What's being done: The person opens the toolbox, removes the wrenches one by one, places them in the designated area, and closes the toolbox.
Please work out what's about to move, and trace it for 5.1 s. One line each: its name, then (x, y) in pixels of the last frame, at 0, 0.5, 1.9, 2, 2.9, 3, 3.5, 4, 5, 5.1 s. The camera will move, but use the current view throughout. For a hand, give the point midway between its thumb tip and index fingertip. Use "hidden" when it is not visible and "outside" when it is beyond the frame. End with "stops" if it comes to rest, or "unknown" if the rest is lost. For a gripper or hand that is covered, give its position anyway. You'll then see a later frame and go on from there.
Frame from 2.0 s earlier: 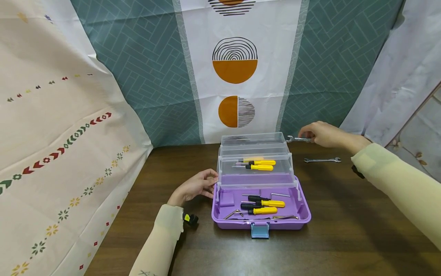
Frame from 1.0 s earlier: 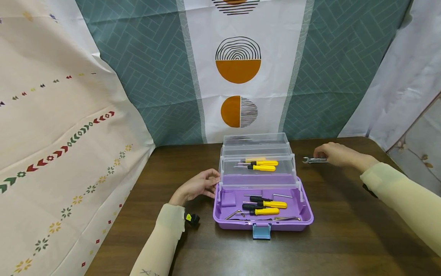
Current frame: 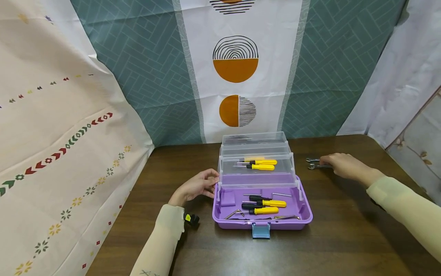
right hand: (326, 166) (326, 169) (324, 166) (324, 165) (324, 166) (323, 166) (322, 160) (306, 153) (296, 147) (295, 147)

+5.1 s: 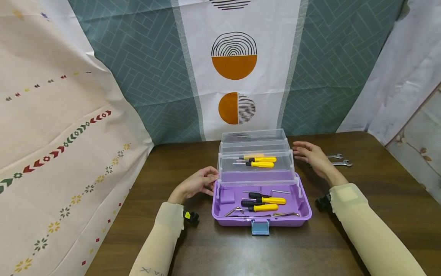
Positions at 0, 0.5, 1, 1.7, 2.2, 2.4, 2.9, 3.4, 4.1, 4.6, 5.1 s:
left hand: (217, 177) (215, 172) (212, 161) (214, 154) (218, 155) (219, 157) (219, 156) (218, 153) (217, 150) (217, 148) (215, 147)
right hand: (294, 145) (292, 145) (291, 145) (288, 147) (287, 149) (286, 152) (284, 152) (286, 149) (288, 146) (289, 143) (290, 142)

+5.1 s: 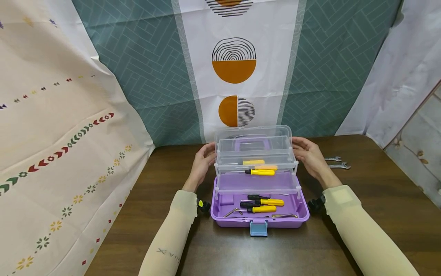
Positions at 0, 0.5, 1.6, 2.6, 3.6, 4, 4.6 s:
left hand: (214, 148) (213, 148) (210, 149) (208, 149) (212, 135) (225, 143) (226, 147)
right hand: (289, 144) (291, 143) (297, 139) (300, 141) (302, 146) (302, 147) (304, 144)

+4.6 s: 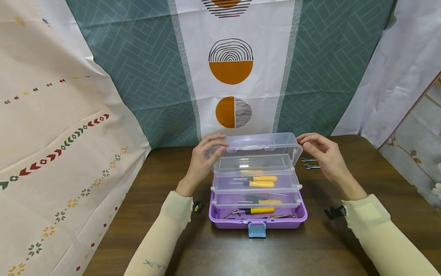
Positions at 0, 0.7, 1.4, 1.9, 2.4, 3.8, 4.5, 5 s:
purple toolbox with clear lid: (256, 183) (256, 184) (257, 186) (257, 188) (257, 191) (257, 193) stops
left hand: (224, 148) (224, 153) (226, 156) (226, 163) (227, 167) (230, 197) (232, 212) (232, 212)
right hand: (301, 144) (282, 149) (283, 156) (283, 161) (284, 168) (287, 199) (287, 214) (286, 215)

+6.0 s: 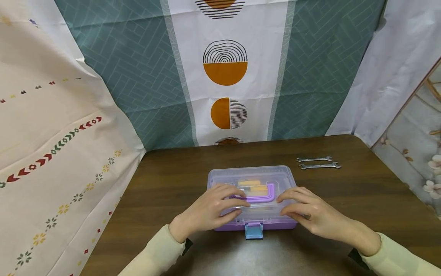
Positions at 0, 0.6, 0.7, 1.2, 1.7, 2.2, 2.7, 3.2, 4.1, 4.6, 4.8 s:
left hand: (242, 210) (239, 213) (237, 213) stops
right hand: (283, 217) (283, 216) (283, 216) (279, 221) (256, 256) (248, 251) (249, 252) (248, 254) (249, 251) (252, 234) (253, 230)

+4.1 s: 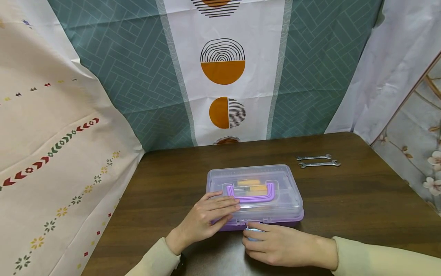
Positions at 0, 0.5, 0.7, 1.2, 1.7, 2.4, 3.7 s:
right hand: (249, 251) (252, 234) (252, 230) (251, 230) (250, 233) stops

